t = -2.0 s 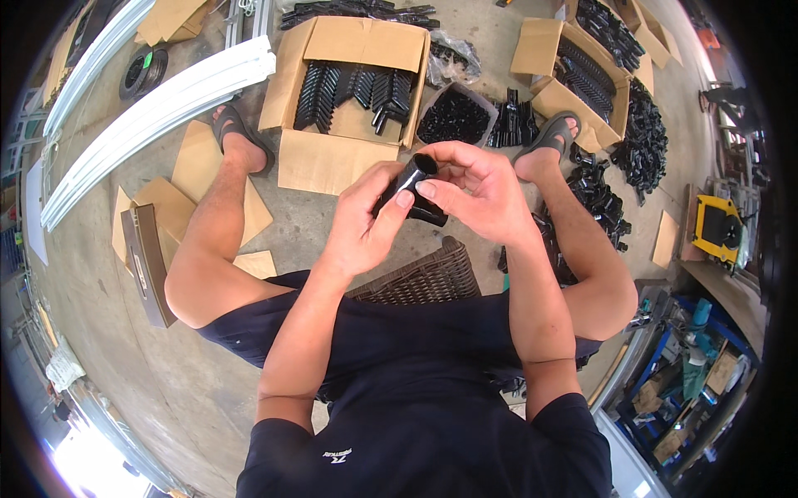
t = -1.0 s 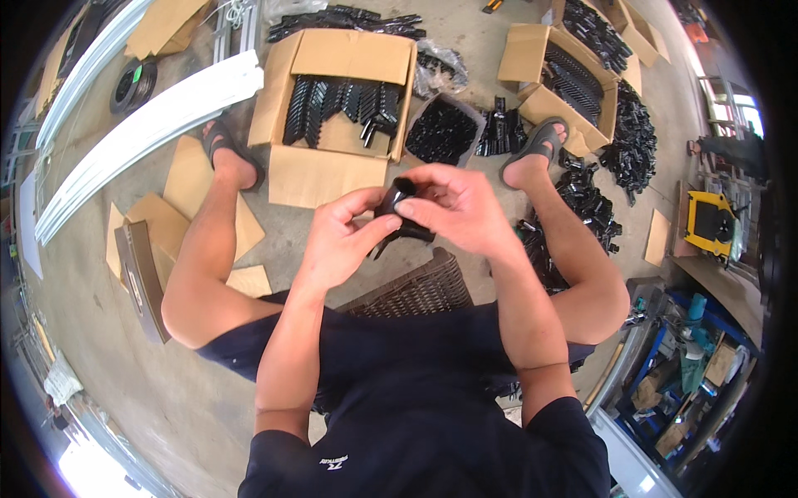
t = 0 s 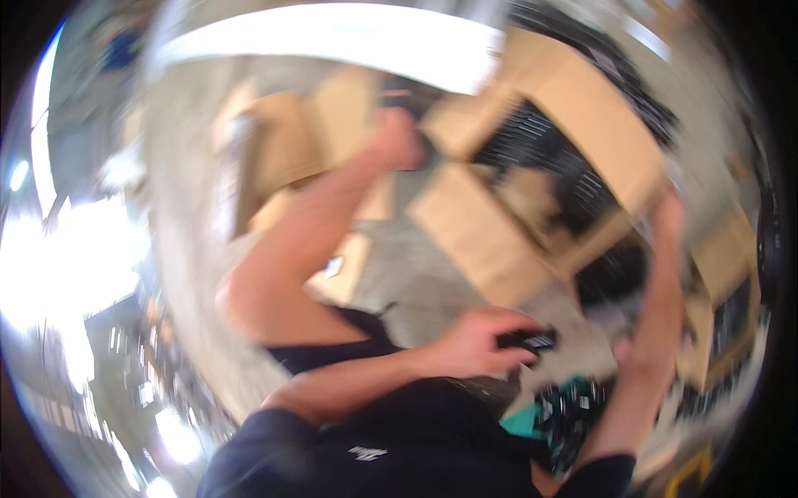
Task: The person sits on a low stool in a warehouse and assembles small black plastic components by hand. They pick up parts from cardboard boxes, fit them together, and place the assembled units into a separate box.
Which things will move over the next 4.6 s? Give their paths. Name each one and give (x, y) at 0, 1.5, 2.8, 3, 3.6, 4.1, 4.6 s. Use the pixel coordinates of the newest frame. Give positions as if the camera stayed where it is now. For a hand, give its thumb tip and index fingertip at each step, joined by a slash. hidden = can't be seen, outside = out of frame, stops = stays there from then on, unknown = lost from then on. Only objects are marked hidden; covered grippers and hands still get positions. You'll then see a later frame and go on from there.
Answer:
black T-shaped pipe connector: (526, 340) (533, 326) (504, 309) (502, 308) (489, 315) (501, 316) (504, 310)
left hand: (525, 360)/(534, 330) (523, 346)/(531, 317) (500, 316)/(503, 298) (496, 313)/(500, 297) (488, 310)/(497, 298) (501, 322)/(505, 298) (495, 320)/(497, 298)
right hand: (656, 186)/(654, 186) (623, 256)/(627, 258) (520, 320)/(524, 310) (505, 325)/(506, 315) (495, 328)/(501, 315) (514, 325)/(527, 293) (512, 314)/(518, 285)

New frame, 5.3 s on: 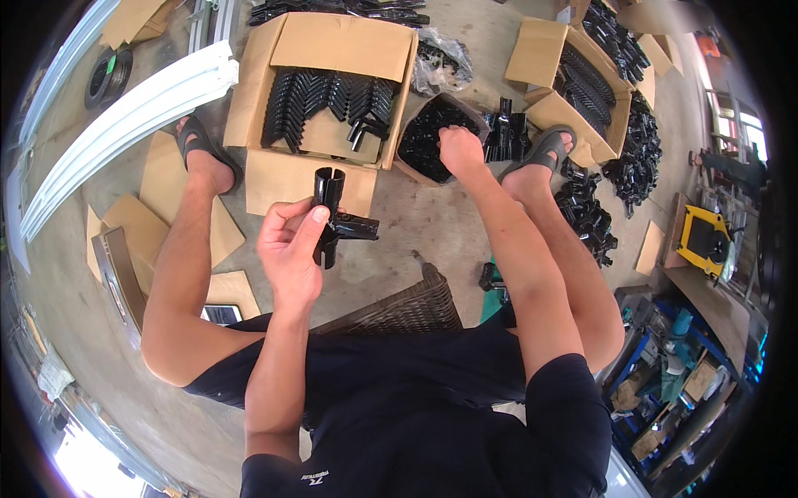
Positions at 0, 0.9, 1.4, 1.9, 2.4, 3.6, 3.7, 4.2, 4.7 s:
black T-shaped pipe connector: (334, 220) (324, 219) (322, 216) (315, 209) (320, 208) (335, 208) (333, 208) (336, 197) (359, 186)
left hand: (321, 211)/(311, 205) (300, 208)/(301, 205) (295, 206)/(298, 202) (300, 199)/(294, 197) (308, 204)/(301, 199) (326, 212)/(317, 204) (325, 214)/(315, 205) (328, 206)/(318, 202) (343, 199)/(333, 197)
right hand: (445, 142)/(446, 141) (444, 139)/(443, 133) (416, 135)/(416, 131) (338, 188)/(335, 179) (333, 199)/(330, 190) (352, 207)/(355, 202) (350, 208)/(353, 204) (357, 195)/(355, 194) (383, 170)/(378, 164)

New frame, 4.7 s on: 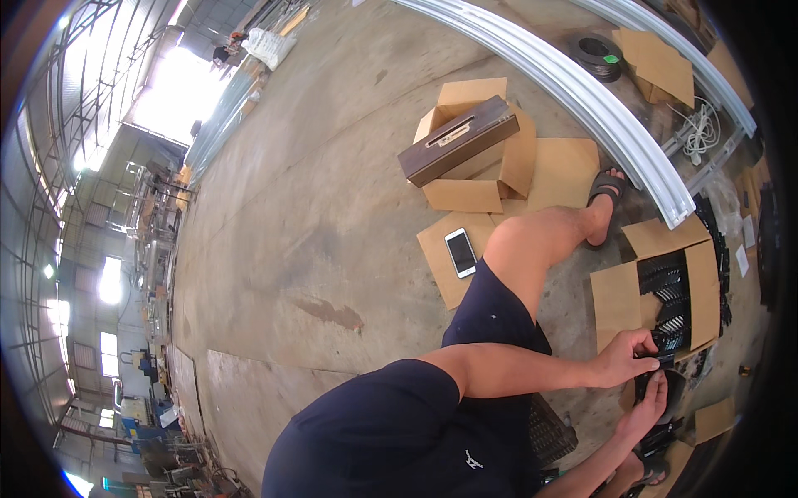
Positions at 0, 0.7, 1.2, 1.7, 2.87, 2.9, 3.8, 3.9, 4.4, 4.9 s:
left hand: (653, 364)/(651, 356) (655, 367)/(653, 357) (656, 366)/(654, 356) (655, 370)/(654, 358) (654, 362)/(650, 356) (653, 361)/(649, 354) (633, 392)/(630, 389) stops
right hand: (658, 375)/(656, 368) (661, 380)/(660, 370) (663, 378)/(661, 371) (661, 381)/(659, 374) (652, 382)/(656, 372) (647, 386)/(653, 375) outside outside outside (658, 337)/(660, 334)

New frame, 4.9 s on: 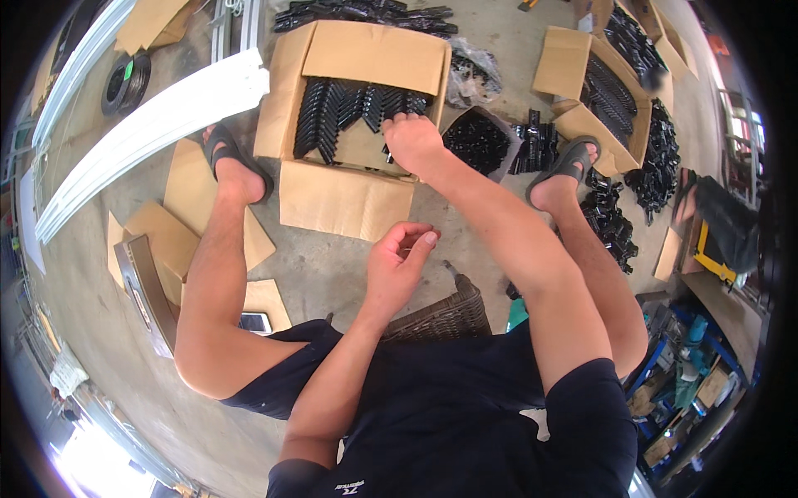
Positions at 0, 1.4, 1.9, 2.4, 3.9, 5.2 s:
black two-piece pipe connector: (397, 146) (428, 302) (448, 281) (449, 273) (446, 269) (400, 286)
left hand: (431, 236)/(432, 232) (402, 238)/(430, 222) (410, 233)/(440, 236) (432, 252)/(440, 235) (432, 262)/(407, 219) (410, 241)/(378, 209)
right hand: (398, 138)/(398, 132) (442, 264)/(434, 258) (439, 259)/(435, 241) (444, 249)/(439, 229) (442, 253)/(437, 233) (460, 223)/(455, 205)

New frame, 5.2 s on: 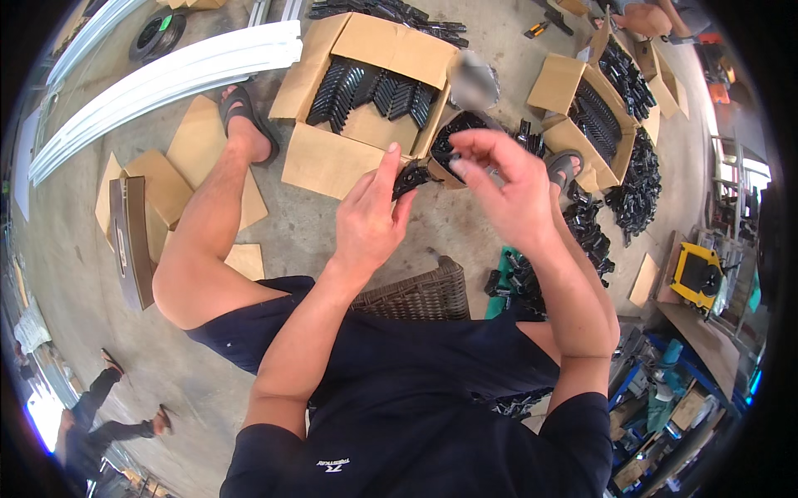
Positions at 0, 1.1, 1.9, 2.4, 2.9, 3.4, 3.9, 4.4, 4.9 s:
black two-piece pipe connector: (413, 178) (423, 183) (395, 175) (401, 174) (393, 152) (333, 125) (380, 145) (373, 149) (367, 150)
left hand: (409, 192)/(392, 144) (412, 198)/(414, 167) (390, 187)/(385, 175) (397, 187)/(391, 175) (383, 163)/(380, 154) (336, 132)/(335, 123) (357, 142)/(357, 132) (356, 149)/(354, 142) (355, 160)/(353, 146)
right hand: (460, 164)/(458, 147) (470, 163)/(468, 146) (481, 91)/(482, 92) (477, 88)/(478, 90) (494, 97)/(492, 93) (462, 107)/(462, 93) (411, 155)/(408, 140) (401, 155)/(402, 143) (385, 153)/(383, 145)

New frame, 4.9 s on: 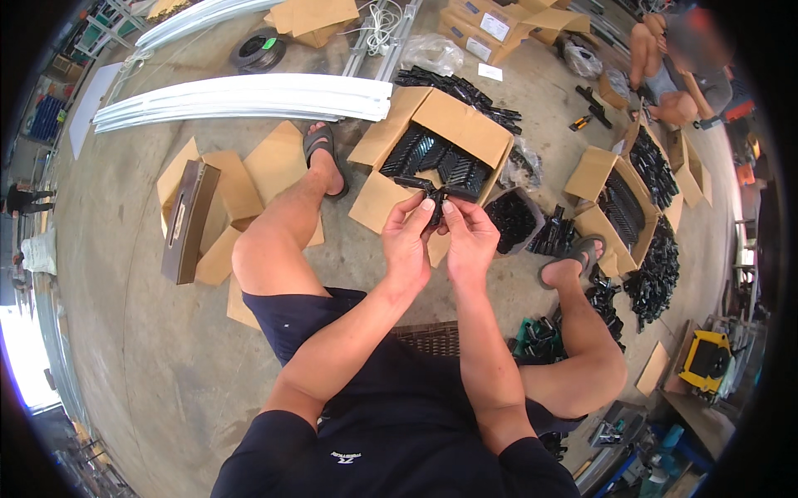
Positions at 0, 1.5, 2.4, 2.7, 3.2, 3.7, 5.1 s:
black two-piece pipe connector: (436, 199) (460, 202) (458, 202) (458, 202) (459, 201) (463, 198) (449, 205)
left hand: (426, 204)/(426, 194) (448, 203)/(449, 197) (447, 202)/(447, 194) (449, 202)/(448, 196) (452, 202)/(450, 194) (459, 202)/(455, 191) (441, 209)/(439, 200)
right hand: (449, 204)/(448, 198) (470, 200)/(465, 206) (470, 198)/(463, 206) (471, 200)/(464, 206) (470, 202)/(463, 205) (477, 201)/(468, 200) (465, 215)/(467, 204)

